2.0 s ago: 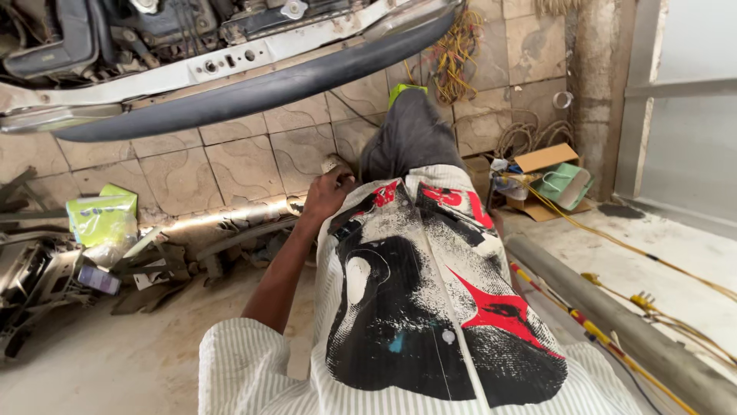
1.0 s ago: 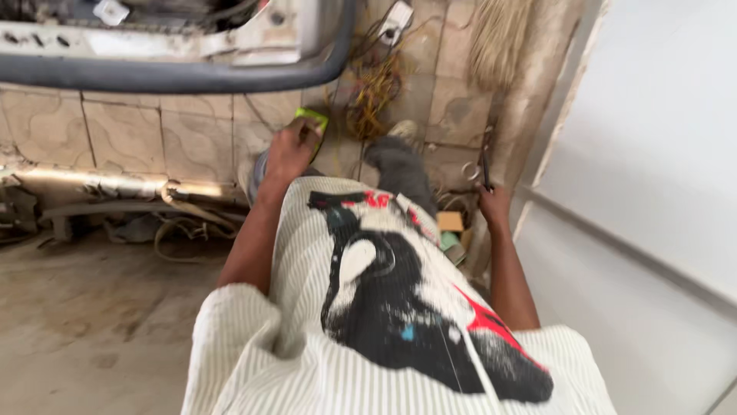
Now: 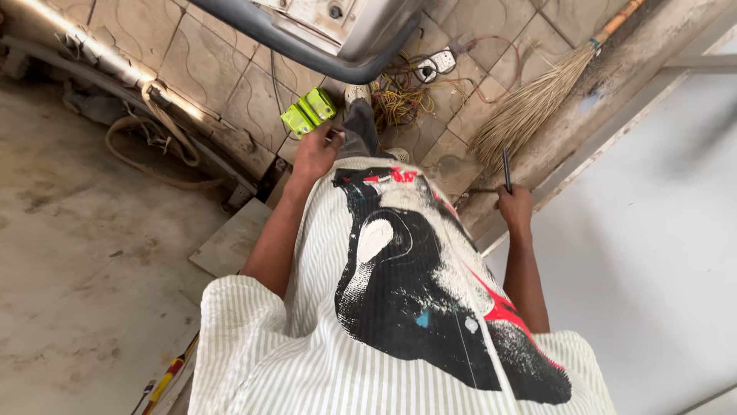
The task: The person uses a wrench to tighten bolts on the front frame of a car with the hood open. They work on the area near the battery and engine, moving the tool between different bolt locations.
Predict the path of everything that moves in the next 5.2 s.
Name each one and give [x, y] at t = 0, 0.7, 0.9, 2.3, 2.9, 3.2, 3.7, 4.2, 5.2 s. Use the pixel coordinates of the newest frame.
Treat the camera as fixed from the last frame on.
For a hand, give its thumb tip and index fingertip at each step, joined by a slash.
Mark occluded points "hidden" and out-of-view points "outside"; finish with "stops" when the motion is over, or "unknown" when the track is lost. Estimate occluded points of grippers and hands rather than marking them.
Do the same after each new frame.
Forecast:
black T-handle socket wrench: [507, 182] [513, 123] [513, 107] outside outside outside outside outside [315, 19]
left hand: [342, 135]/[339, 129] [336, 150]/[333, 146] [335, 159]/[332, 154] [354, 4]/outside [343, 5]/outside [339, 4]/outside outside outside [355, 5]/outside
right hand: [497, 184]/[495, 191] [509, 124]/[518, 124] [517, 109]/[526, 108] outside outside/[296, 1] [290, 4]/outside outside outside [316, 29]/[290, 38]

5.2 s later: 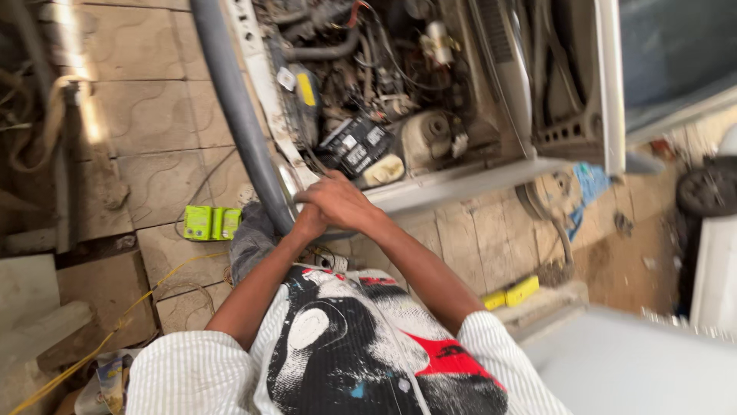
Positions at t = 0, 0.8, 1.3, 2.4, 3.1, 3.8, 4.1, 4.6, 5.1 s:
black T-handle socket wrench: [316, 198] [327, 192] [332, 191] [340, 197] [335, 200] [325, 201] [328, 197] [327, 206] [320, 194]
left hand: [338, 209]/[336, 196] [346, 215]/[345, 203] [344, 197]/[355, 197] [357, 198]/[353, 196] [344, 206]/[343, 203] [331, 206]/[331, 204] [332, 207]/[329, 201] [328, 203]/[333, 201] [327, 207]/[327, 209]
right hand: [322, 210]/[300, 199] [333, 205]/[319, 177] [332, 203]/[345, 163] [350, 191]/[339, 186] [343, 191]/[359, 187] [334, 192]/[351, 185] [322, 190]/[354, 165] [335, 202]/[318, 184] [332, 203]/[312, 187]

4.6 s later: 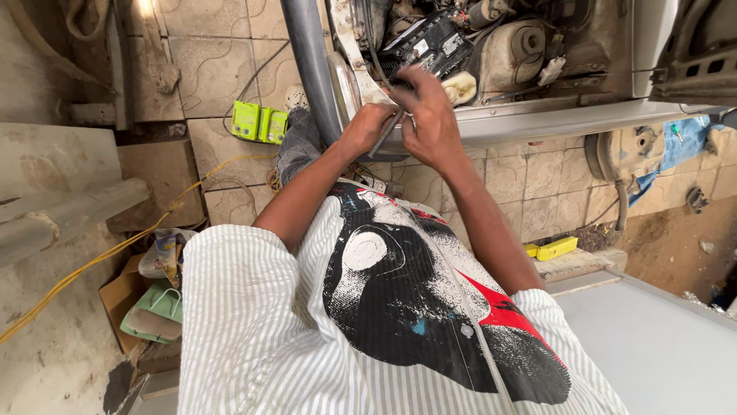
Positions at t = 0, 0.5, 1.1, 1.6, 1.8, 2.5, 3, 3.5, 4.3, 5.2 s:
black T-handle socket wrench: [395, 118] [388, 103] [406, 103] [397, 104] [397, 98] [403, 118] [403, 108] [415, 104] [458, 155] [509, 169]
left hand: [394, 115]/[399, 114] [391, 120]/[390, 122] [395, 123]/[399, 122] [390, 116]/[393, 114] [392, 122]/[394, 121] [405, 119]/[405, 119] [407, 122]/[409, 120] [400, 122]/[399, 123] [444, 144]/[459, 135] [494, 153]/[510, 143]
right hand: [408, 113]/[394, 88] [404, 114]/[385, 92] [408, 114]/[413, 70] [393, 118]/[420, 80] [400, 122]/[403, 85] [423, 121]/[405, 108] [425, 120]/[405, 99] [410, 113]/[430, 76] [454, 142]/[473, 126] [523, 165]/[531, 163]

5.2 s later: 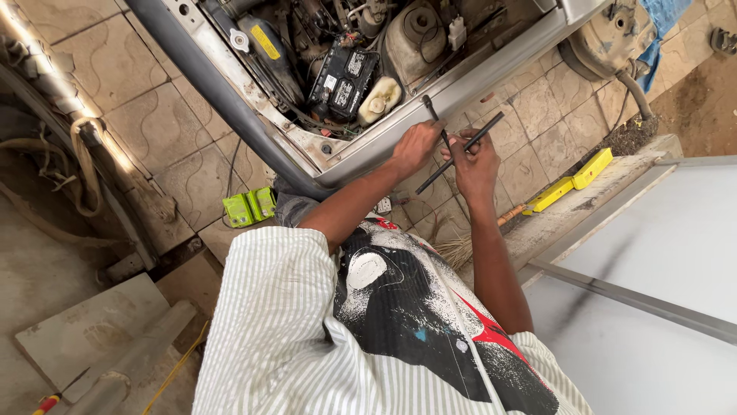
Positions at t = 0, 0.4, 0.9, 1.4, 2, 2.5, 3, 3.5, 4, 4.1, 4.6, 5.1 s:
black T-handle socket wrench: [450, 146] [443, 127] [416, 117] [445, 117] [444, 103] [462, 115] [434, 122] [461, 101] [417, 160] [392, 193] [327, 253] [299, 258]
left hand: [433, 137]/[443, 120] [432, 126]/[438, 109] [421, 114]/[430, 106] [435, 112]/[440, 103] [435, 116]/[436, 109] [442, 113]/[445, 106] [433, 122]/[439, 109] [438, 107]/[456, 102] [385, 161]/[386, 152] [368, 186]/[368, 176] [318, 265]/[309, 257] [279, 281]/[275, 268]
right hand: [453, 140]/[461, 133] [430, 129]/[465, 99] [436, 134]/[422, 104] [446, 111]/[513, 110] [455, 121]/[462, 106] [464, 120]/[492, 104] [430, 140]/[425, 116] [426, 101]/[466, 83] [416, 188]/[412, 172] [410, 196]/[407, 185] [349, 249]/[342, 218] [304, 255]/[308, 265]

